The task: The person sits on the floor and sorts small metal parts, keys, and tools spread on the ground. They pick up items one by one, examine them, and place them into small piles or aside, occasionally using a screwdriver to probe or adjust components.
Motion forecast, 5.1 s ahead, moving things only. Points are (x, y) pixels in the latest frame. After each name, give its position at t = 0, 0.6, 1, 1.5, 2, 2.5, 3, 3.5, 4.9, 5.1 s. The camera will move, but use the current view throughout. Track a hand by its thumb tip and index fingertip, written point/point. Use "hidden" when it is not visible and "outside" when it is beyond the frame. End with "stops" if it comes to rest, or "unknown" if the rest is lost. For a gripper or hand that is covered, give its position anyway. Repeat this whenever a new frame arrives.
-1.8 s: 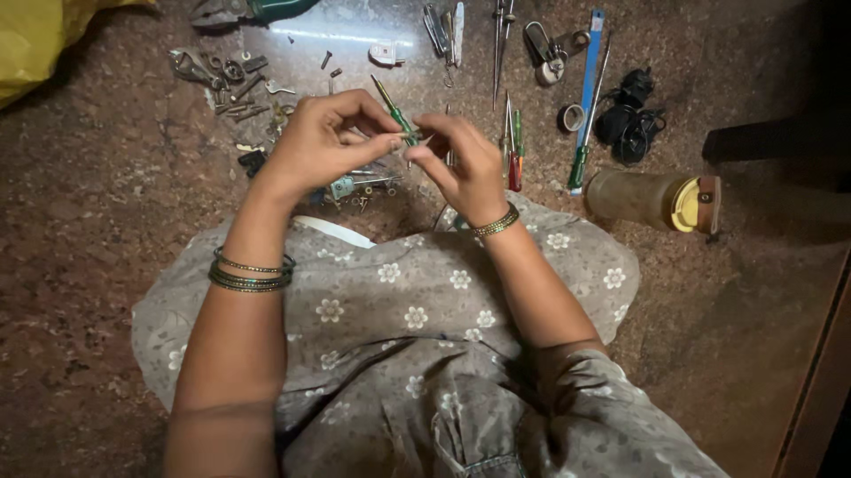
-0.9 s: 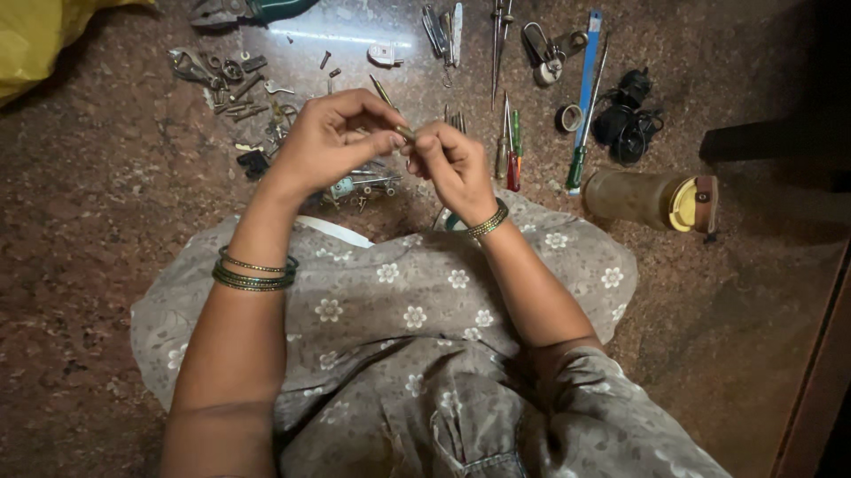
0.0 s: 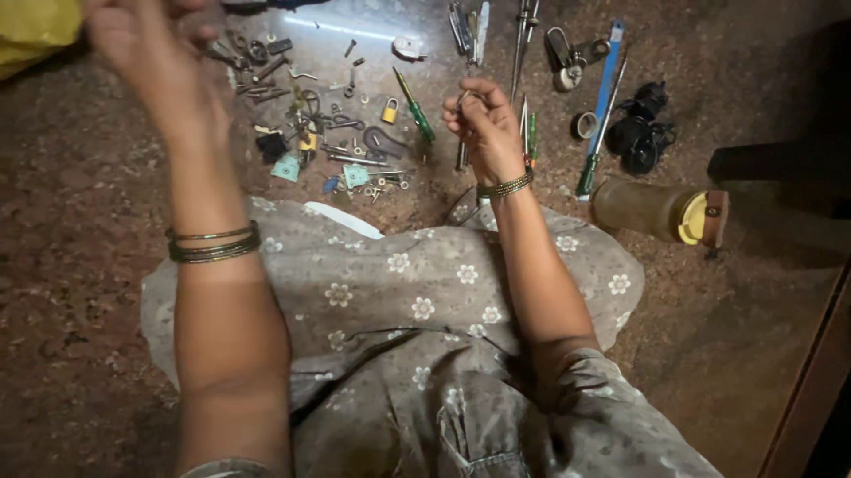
black plug adapter: (271, 146) (271, 146) (271, 146) (364, 118) (386, 137) (388, 105) (401, 119) (398, 123) (392, 130) (407, 138)
left hand: outside outside outside outside (367, 141)/(372, 102) (369, 118)/(381, 83) (380, 132)/(395, 97) (377, 124)/(397, 102) (360, 91)/(411, 117) (385, 109)/(403, 117)
right hand: (470, 101)/(465, 89) (425, 114)/(421, 99) (303, 156)/(295, 120) (394, 124)/(388, 127) (411, 130)/(400, 143) (436, 120)/(415, 113) (428, 129)/(424, 104) (424, 132)/(421, 108) (419, 152)/(431, 118) (404, 156)/(422, 109)

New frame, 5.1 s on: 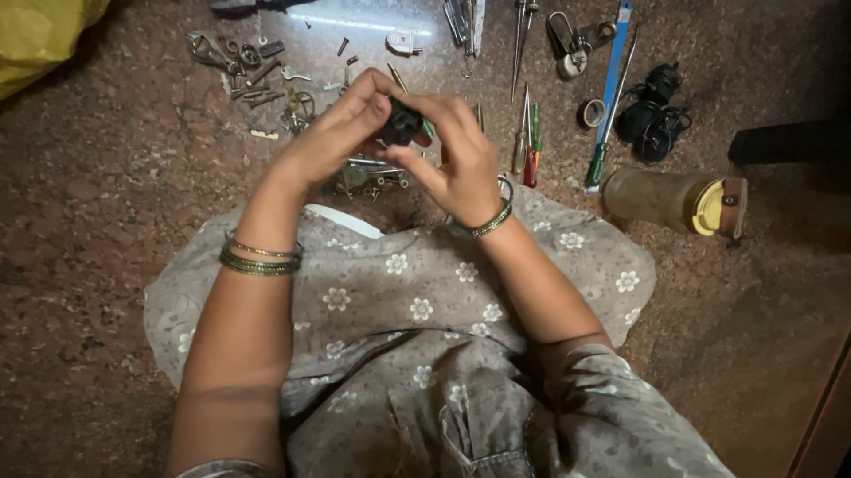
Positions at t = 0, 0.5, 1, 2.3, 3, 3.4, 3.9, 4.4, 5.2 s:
black plug adapter: (400, 122) (431, 105) (436, 114) (427, 113) (425, 117) (396, 99) (400, 107) (404, 114) (413, 111)
left hand: (382, 94)/(403, 101) (412, 137)/(405, 100) (400, 128)/(406, 96) (403, 132)/(398, 117) (408, 125)/(420, 89) (393, 112)/(378, 78) (399, 122)/(384, 89) (403, 126)/(387, 94) (410, 133)/(399, 94)
right hand: (404, 142)/(420, 92) (450, 118)/(424, 85) (438, 132)/(440, 88) (463, 108)/(425, 126) (459, 113)/(418, 128) (443, 124)/(458, 105) (424, 132)/(439, 122) (426, 131)/(437, 119) (427, 129)/(432, 127)

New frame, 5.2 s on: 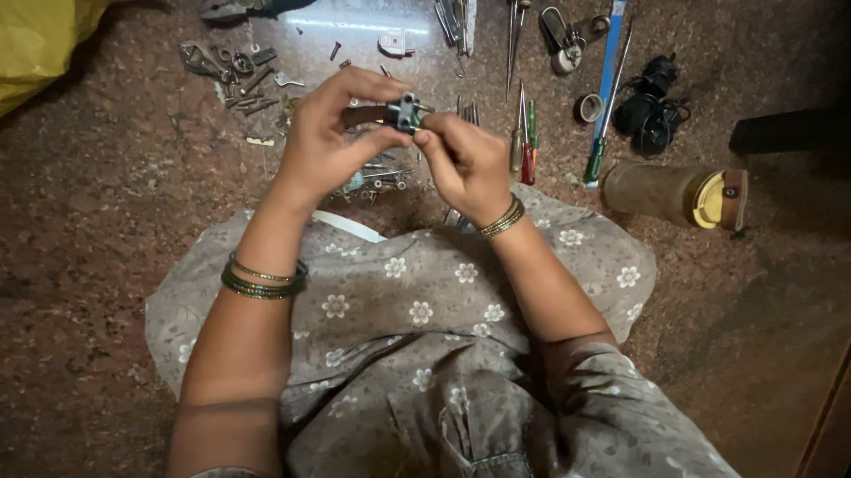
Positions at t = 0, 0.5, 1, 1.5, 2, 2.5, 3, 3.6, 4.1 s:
black plug adapter: (406, 113) (393, 104) (406, 130) (384, 100) (401, 107) (415, 118) (430, 130) (421, 140) (437, 153)
left hand: (404, 135)/(390, 96) (387, 120)/(374, 85) (403, 154)/(392, 120) (392, 128)/(370, 87) (402, 142)/(394, 88) (413, 155)/(416, 102) (417, 166)/(407, 135) (404, 154)/(385, 139) (412, 163)/(410, 138)
right hand: (420, 131)/(426, 129) (431, 124)/(442, 103) (432, 127)/(433, 120) (441, 111)/(438, 98) (427, 132)/(422, 123) (430, 140)/(423, 157) (437, 147)/(423, 148) (441, 146)/(430, 139) (444, 158)/(453, 156)

